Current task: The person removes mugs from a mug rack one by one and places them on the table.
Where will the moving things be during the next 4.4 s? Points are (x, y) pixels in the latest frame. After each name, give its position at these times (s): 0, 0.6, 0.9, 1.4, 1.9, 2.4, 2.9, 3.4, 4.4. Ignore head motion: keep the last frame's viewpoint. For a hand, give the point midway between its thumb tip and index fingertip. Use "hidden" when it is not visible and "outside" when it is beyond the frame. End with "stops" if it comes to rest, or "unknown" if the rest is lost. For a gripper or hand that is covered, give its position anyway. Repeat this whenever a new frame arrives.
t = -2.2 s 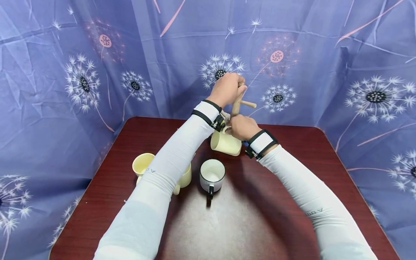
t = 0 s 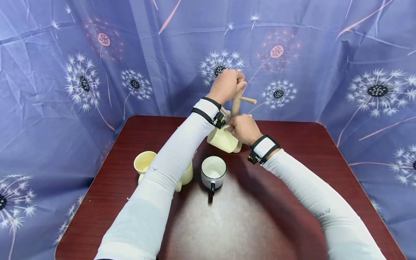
pale yellow mug: (223, 140) (223, 140) (225, 141) (226, 144) (230, 144) (234, 145) (242, 146) (248, 154) (248, 163)
right hand: (230, 129) (235, 131) (238, 134) (241, 140) (246, 142) (248, 148) (253, 154) (254, 163) (252, 174)

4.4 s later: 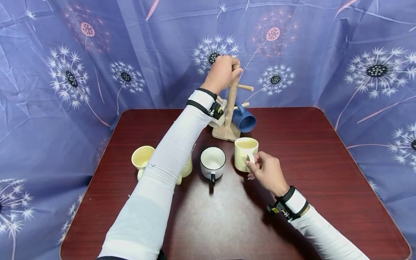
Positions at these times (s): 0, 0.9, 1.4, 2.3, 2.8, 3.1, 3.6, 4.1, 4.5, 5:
right hand: (251, 164) (252, 172) (250, 175) (251, 180) stops

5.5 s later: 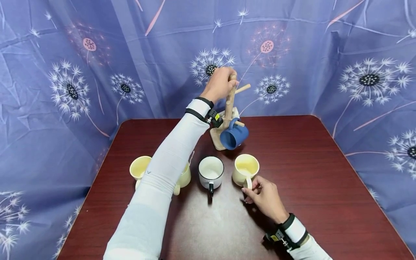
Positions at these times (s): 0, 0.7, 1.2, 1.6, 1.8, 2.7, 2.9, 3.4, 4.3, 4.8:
blue mug: (234, 136) (232, 136) (229, 136) (227, 135) (226, 134) stops
right hand: (249, 191) (249, 190) (249, 190) (248, 190) (248, 190) (257, 179) (262, 168) (250, 137) (229, 121) (225, 123)

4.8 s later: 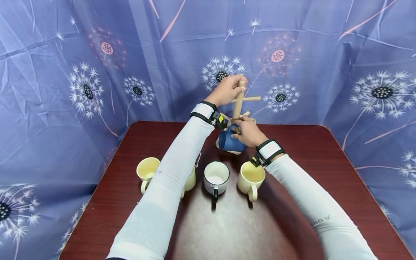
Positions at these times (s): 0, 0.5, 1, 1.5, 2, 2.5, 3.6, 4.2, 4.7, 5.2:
blue mug: (231, 142) (233, 141) (233, 141) (233, 141) (233, 143) (234, 144) (231, 144) (233, 144) (237, 143) (241, 140)
right hand: (233, 129) (232, 130) (234, 132) (235, 132) (236, 133) (236, 134) (238, 134) (244, 135) (251, 136) (259, 138)

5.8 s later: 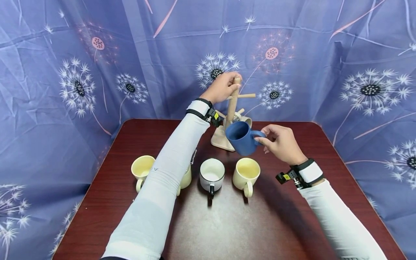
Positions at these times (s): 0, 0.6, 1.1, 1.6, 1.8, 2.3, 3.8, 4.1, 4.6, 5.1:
blue mug: (242, 138) (250, 139) (259, 140) (271, 143) (274, 146) (277, 153) (273, 165) (274, 167) (274, 169) (274, 172)
right hand: (261, 138) (269, 142) (278, 146) (289, 151) (292, 154) (291, 161) (280, 174) (278, 177) (277, 185) (277, 189)

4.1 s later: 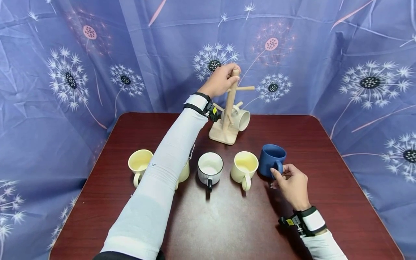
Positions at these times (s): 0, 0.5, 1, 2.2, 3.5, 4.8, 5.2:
right hand: (277, 171) (276, 179) (275, 183) stops

